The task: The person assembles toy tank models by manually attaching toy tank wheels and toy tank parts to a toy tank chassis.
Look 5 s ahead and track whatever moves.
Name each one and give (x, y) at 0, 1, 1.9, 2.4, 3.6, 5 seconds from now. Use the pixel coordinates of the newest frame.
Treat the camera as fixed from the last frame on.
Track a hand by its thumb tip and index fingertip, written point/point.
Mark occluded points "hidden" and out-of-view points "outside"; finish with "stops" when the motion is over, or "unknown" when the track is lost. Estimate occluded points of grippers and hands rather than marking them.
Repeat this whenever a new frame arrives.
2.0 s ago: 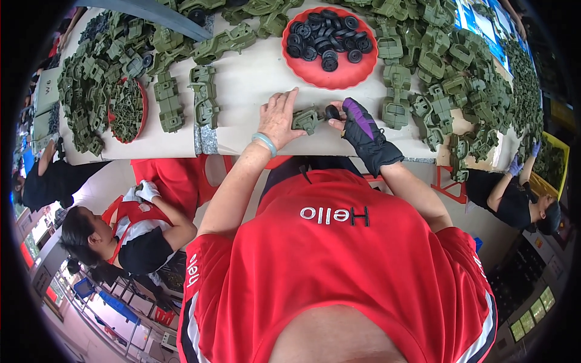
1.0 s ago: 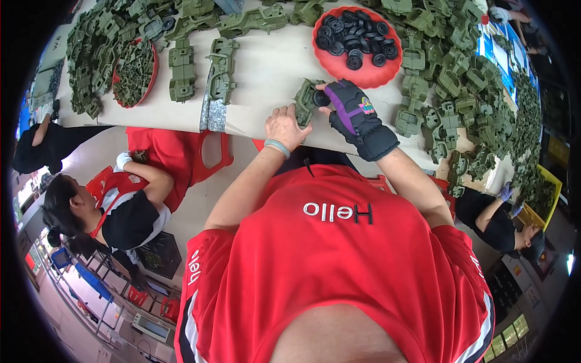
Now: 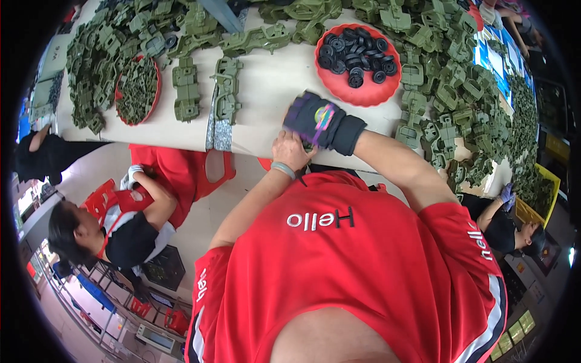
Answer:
green toy vehicle chassis: (307, 143) (304, 142) (316, 114) (318, 138) (326, 146) (327, 151)
black toy wheel: hidden hidden hidden (360, 131) (345, 139) hidden
left hand: (314, 147)/(298, 130) (314, 151)/(294, 133) (299, 119)/(302, 109) (300, 143)/(305, 122) (315, 153)/(317, 134) (317, 155)/(319, 136)
right hand: (299, 127)/(292, 118) (298, 115)/(295, 107) (360, 99)/(360, 87) (362, 139)/(361, 128) (346, 151)/(349, 136) (331, 125)/(330, 114)

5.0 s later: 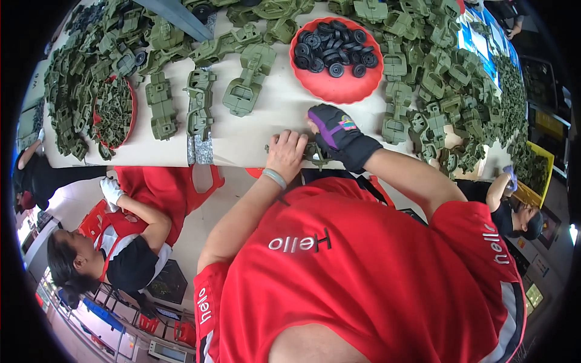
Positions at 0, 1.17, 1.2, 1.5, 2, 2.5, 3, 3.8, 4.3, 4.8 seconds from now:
green toy vehicle chassis: (312, 152) (302, 129) (302, 130) (300, 139) (298, 161) (299, 159) (298, 130) (317, 133) (315, 138) (313, 141)
black toy wheel: hidden (314, 115) (314, 115) (314, 128) (305, 120) (296, 113) (287, 106) (294, 116) (292, 128) (297, 129)
left hand: (302, 156)/(302, 137) (314, 156)/(288, 121) (314, 156)/(289, 121) (307, 168)/(287, 129) (305, 171)/(286, 138) (307, 175)/(288, 137) (321, 153)/(279, 127) (301, 145)/(308, 118) (303, 153)/(305, 126) (306, 151)/(308, 128)
right hand: (314, 125)/(312, 113) (322, 123)/(309, 107) (322, 124)/(309, 107) (316, 141)/(312, 120) (286, 137)/(281, 128) (287, 118)/(287, 109) (330, 80)/(338, 68) (346, 144)/(336, 126) (341, 148)/(336, 127) (317, 130)/(314, 121)

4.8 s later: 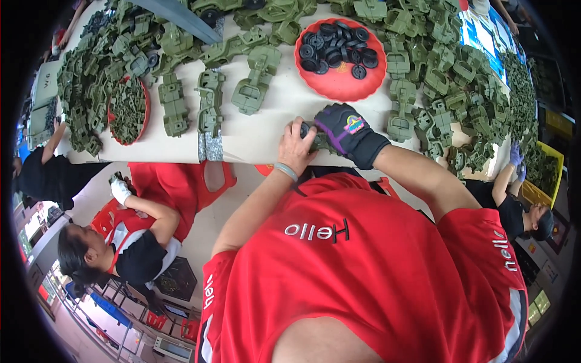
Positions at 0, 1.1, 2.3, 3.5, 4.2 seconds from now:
green toy vehicle chassis: (320, 142) (310, 131) hidden hidden hidden
green toy vehicle chassis: (256, 80) (256, 80) (268, 94) (295, 128) (301, 122)
black toy wheel: (304, 130) (280, 126) hidden hidden hidden
black toy wheel: hidden hidden (359, 72) (344, 128) (324, 120)
left hand: (313, 151)/(315, 129) (307, 144)/(293, 121) (267, 107)/(253, 89) (284, 133)/(286, 119) (298, 145)/(284, 115)
right hand: (324, 130)/(321, 121) (343, 99)/(340, 91) (365, 87)/(363, 77) (354, 131)/(355, 120) (329, 131)/(321, 111)

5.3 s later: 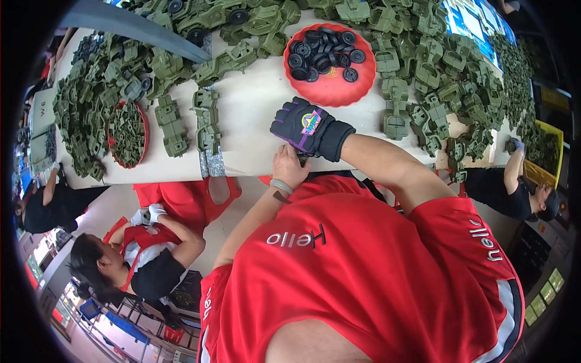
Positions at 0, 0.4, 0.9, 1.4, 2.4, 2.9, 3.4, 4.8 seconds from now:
green toy vehicle chassis: (300, 155) (302, 152) (302, 146) (302, 151) (321, 118) (311, 136) (310, 139) (316, 139)
black toy wheel: hidden hidden hidden hidden hidden (348, 126) hidden (326, 131)
left hand: (308, 159)/(293, 142) (308, 161)/(291, 138) (309, 161)/(290, 133) (306, 163)/(286, 135) (293, 147)/(272, 117) (291, 146)/(295, 128) (297, 158)/(292, 130) (305, 150)/(302, 131)
right hand: (288, 136)/(283, 129) (284, 132)/(281, 124) (300, 123)/(296, 115) (298, 129)/(295, 119) (355, 69)/(353, 61) (348, 126)/(349, 119) (349, 129)/(347, 122) (337, 139)/(330, 127)

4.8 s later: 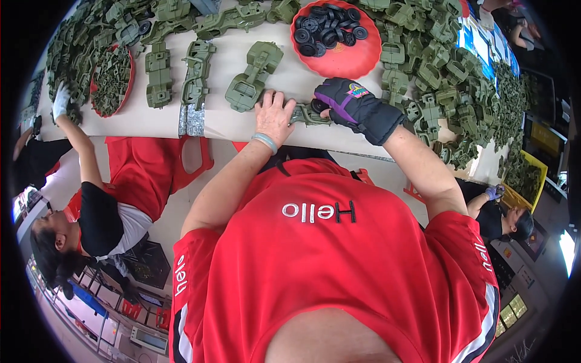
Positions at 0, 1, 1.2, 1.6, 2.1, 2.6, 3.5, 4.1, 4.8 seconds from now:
green toy vehicle chassis: (305, 113) (304, 126) (303, 129) (306, 126) (300, 126) (297, 110) (307, 108) (303, 114) (296, 131)
black toy wheel: hidden hidden hidden hidden hidden (341, 110) (323, 107) hidden hidden
left hand: (291, 123)/(292, 103) (296, 136)/(299, 115) (296, 137)/(298, 117) (295, 139)/(297, 112) (293, 132)/(286, 117) (288, 110)/(287, 94) (303, 134)/(290, 106) (300, 139)/(290, 108) (303, 142)/(295, 113)
right hand: (328, 116)/(323, 103) (304, 113)/(304, 104) (301, 118)/(298, 108) (307, 108)/(305, 99) (323, 58)/(315, 45) (343, 121)/(342, 109) (325, 119)/(323, 98) (316, 94)/(311, 81) (294, 99)/(291, 87)

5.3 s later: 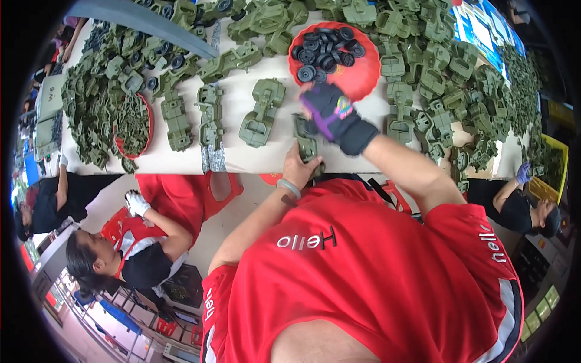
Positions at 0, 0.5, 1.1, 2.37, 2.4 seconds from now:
green toy vehicle chassis: (307, 142) (315, 136) (324, 143) (323, 150) (323, 150)
left hand: (320, 159)/(297, 138) (293, 152)/(283, 125) (309, 149)/(316, 128) (313, 156)/(315, 132) (313, 156)/(315, 132)
right hand: (307, 110)/(303, 99) (318, 82)/(311, 70) (352, 154)/(340, 136) (333, 129)/(336, 120) (332, 132)/(334, 122)

